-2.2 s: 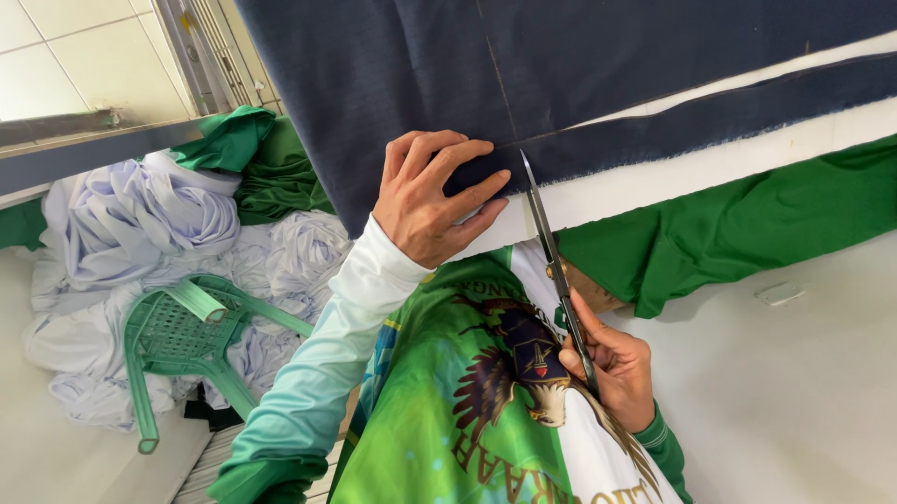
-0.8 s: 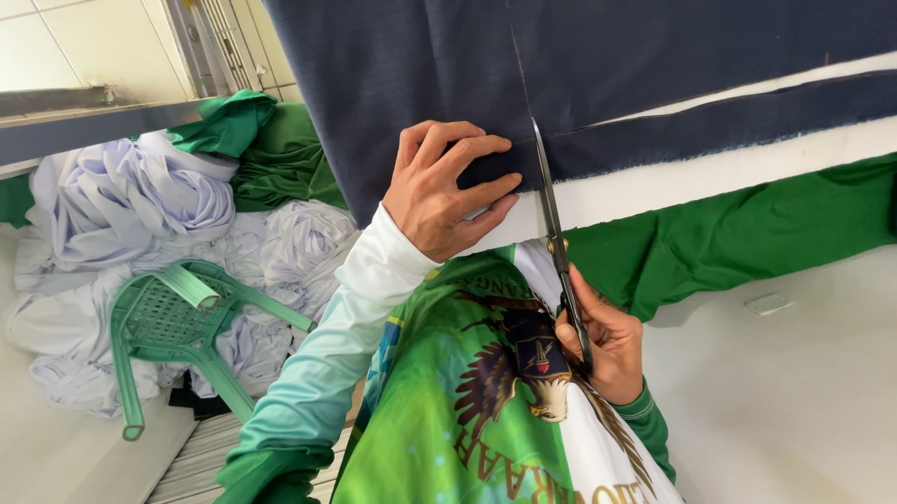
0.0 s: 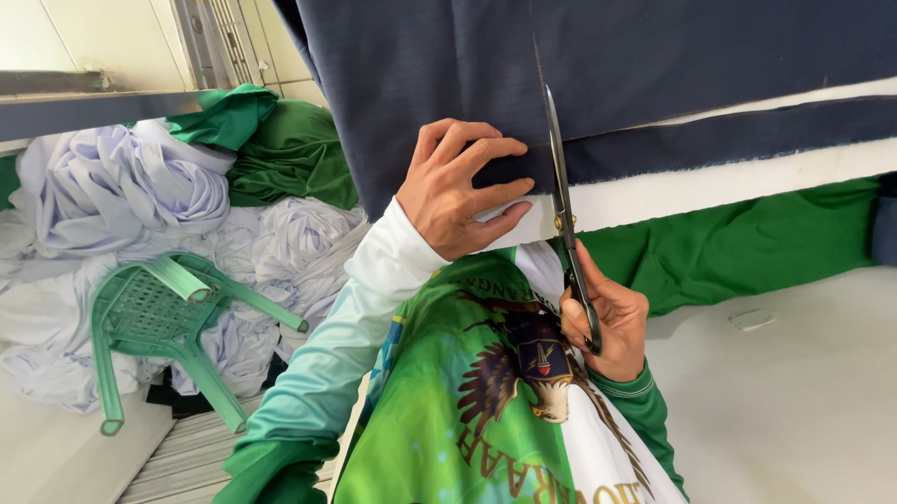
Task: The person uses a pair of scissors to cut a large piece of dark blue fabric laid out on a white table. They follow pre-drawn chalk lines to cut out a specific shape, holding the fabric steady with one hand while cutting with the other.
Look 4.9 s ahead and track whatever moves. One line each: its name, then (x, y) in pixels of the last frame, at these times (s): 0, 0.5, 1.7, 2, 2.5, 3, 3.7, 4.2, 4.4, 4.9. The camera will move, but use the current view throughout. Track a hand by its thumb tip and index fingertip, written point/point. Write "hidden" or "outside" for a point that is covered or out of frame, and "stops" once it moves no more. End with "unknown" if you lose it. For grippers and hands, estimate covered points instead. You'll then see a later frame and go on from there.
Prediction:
black-handled tailor's scissors: (565, 221) (568, 225) (570, 201) (568, 182) (566, 167) (567, 167) (563, 135) (564, 135) (563, 121) (558, 102)
right hand: (567, 304)/(575, 250) (566, 308)/(579, 256) (567, 285)/(583, 232) (571, 270)/(582, 213) (567, 258)/(579, 202) (565, 256)/(581, 198) (572, 224)/(582, 167) (567, 225)/(579, 168) (575, 212)/(581, 157) (569, 193)/(578, 135)

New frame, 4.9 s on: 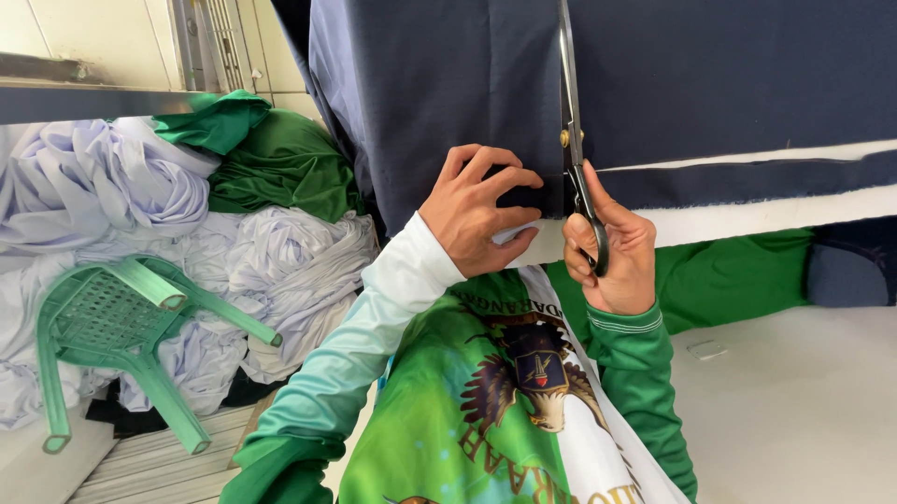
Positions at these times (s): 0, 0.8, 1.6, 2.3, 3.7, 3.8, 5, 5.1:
black-handled tailor's scissors: (570, 139) (577, 151) (570, 116) (568, 118) (723, 322) (726, 326) outside outside
long narrow navy fabric strip: (768, 179) (768, 179) (768, 179) (768, 179) (893, 192) outside outside outside
left hand: (536, 225)/(536, 218) (534, 224)/(534, 217) (535, 227)/(532, 220) (535, 228)/(532, 221) (583, 198)/(589, 178) (594, 203)/(593, 193) outside outside
right hand: (576, 220)/(586, 169) (588, 233)/(592, 182) (568, 198)/(580, 146) (565, 199)/(580, 147) (679, 357)/(702, 338) (688, 358)/(705, 340) outside outside

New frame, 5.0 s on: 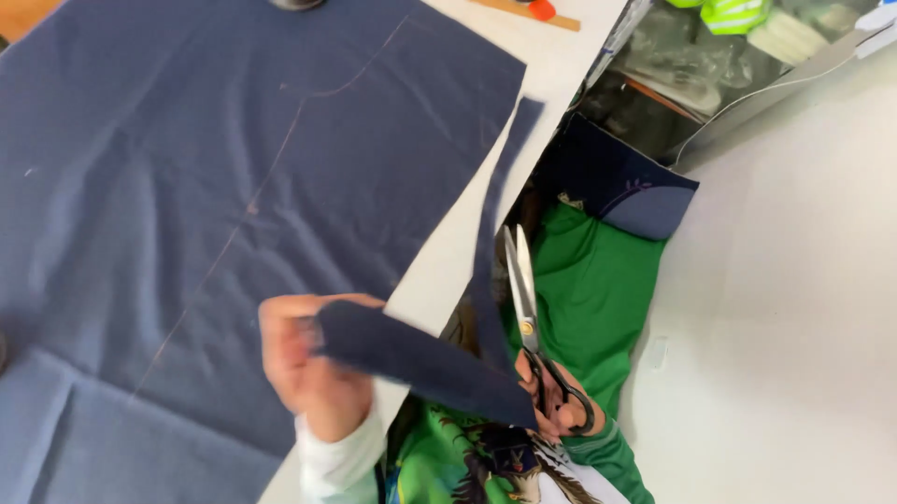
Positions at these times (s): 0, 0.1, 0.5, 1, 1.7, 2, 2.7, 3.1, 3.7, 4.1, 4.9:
black-handled tailor's scissors: (528, 329) (546, 317) (643, 239) (681, 133) (625, 91) (613, 102) (624, 3) outside outside (579, 59) (600, 82)
long narrow navy fabric strip: (493, 367) (489, 371) (444, 257) (639, 172) (612, 153) (605, 159) (579, 58) (569, 17) (559, 26) stops
left hand: (315, 323)/(330, 316) (254, 295)/(283, 291) (202, 193)/(214, 199) (651, 176)/(636, 173) (624, 135)/(624, 132) (616, 162)/(613, 145) (549, 167)/(548, 168) (504, 150)/(503, 147) (449, 114)/(445, 110) (466, 85)/(441, 73) (464, 93)/(436, 79)
right hand: (567, 416)/(529, 384) (570, 405)/(543, 372) (624, 299)/(626, 278) (650, 164)/(661, 166) (619, 139)/(618, 139) (606, 156)/(608, 144) unknown

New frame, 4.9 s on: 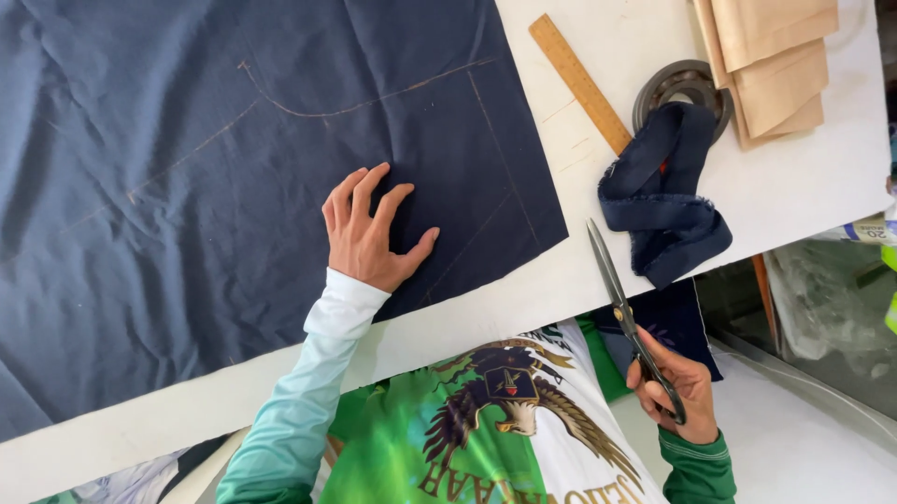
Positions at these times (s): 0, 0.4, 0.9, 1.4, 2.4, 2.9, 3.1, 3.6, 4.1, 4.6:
black-handled tailor's scissors: (625, 315) (625, 344) (612, 333) (624, 324) (606, 316) (576, 319) (574, 320) (573, 315) (567, 309) (565, 305)
left hand: (434, 228)/(409, 192) (435, 229)/(409, 192) (436, 232)/(409, 194) (435, 229)/(409, 193) (448, 240)/(410, 193) (452, 237)/(412, 192) (452, 237)/(412, 192) (447, 242)/(412, 190) (452, 235)/(411, 191) (452, 235)/(411, 191)
right hand: (648, 386)/(645, 329) (654, 412)/(646, 356) (635, 405)/(634, 347) (646, 389)/(647, 333) (640, 385)/(618, 323) (587, 392)/(589, 324) (583, 391)/(591, 326) (583, 384)/(588, 330) (580, 377)/(584, 319) (574, 375)/(581, 319)

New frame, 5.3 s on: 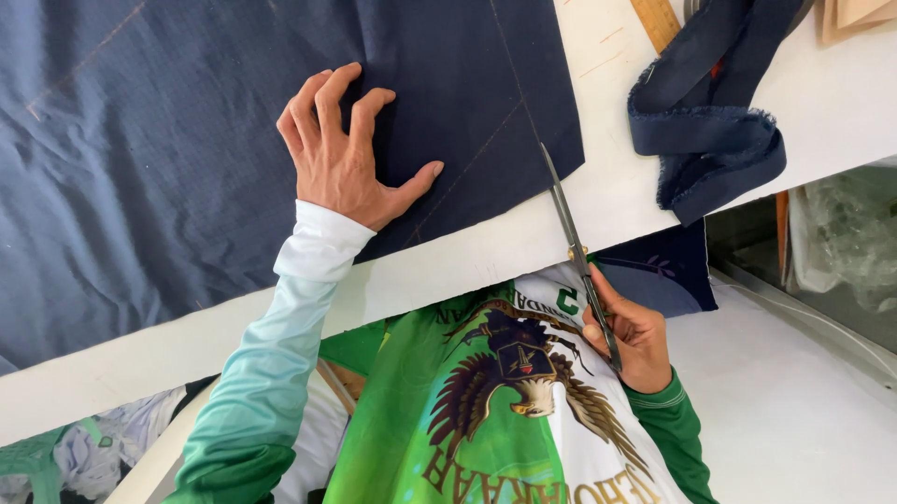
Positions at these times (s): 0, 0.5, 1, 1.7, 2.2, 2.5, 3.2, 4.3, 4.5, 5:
black-handled tailor's scissors: (577, 253) (580, 257) (570, 233) (573, 235) (573, 233) (567, 216) (572, 223) (563, 203) (562, 199) (565, 208)
left hand: (441, 159)/(386, 101) (442, 158)/(388, 101) (443, 158)/(389, 99) (444, 157)/(388, 100) (443, 156)/(388, 100) (442, 158)/(388, 99) (442, 156)/(386, 99) (443, 155)/(397, 85) stops
right hand: (584, 330)/(597, 269) (587, 333)/(600, 274) (579, 312)/(587, 247) (580, 312)/(592, 251) (582, 310)/(593, 248) (575, 292)/(583, 230) (583, 301)/(591, 237) (593, 284)/(582, 218) (588, 280)/(581, 217) (572, 286)/(583, 224)

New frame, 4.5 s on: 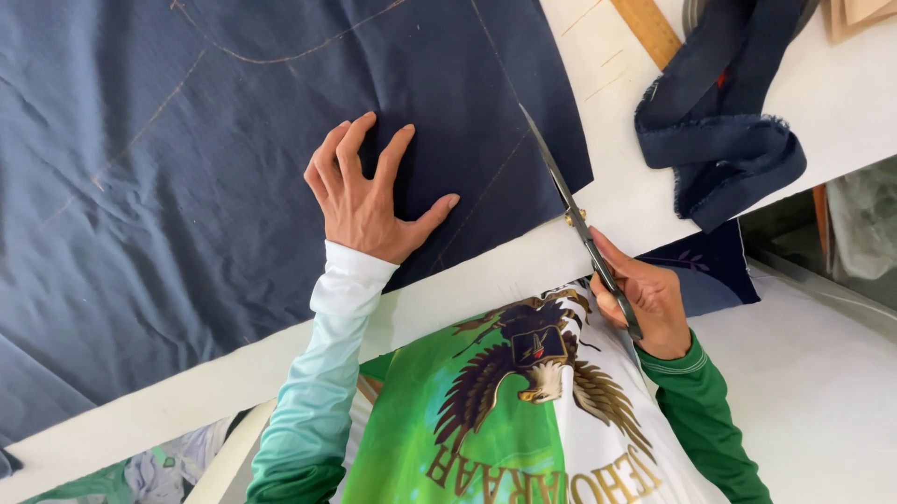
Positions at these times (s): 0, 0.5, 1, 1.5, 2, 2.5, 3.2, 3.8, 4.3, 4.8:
black-handled tailor's scissors: (576, 218) (580, 226) (574, 208) (572, 204) (564, 188) (560, 188) (548, 160) (554, 166) (548, 154) (544, 143)
right hand: (608, 296)/(598, 233) (594, 302)/(600, 240) (588, 284)/(591, 220) (585, 285)/(593, 220) (585, 277)/(584, 204) (573, 266)/(581, 202) (569, 246)/(569, 180) (568, 252)/(576, 185) (569, 237)/(569, 172) (559, 227)/(566, 163)

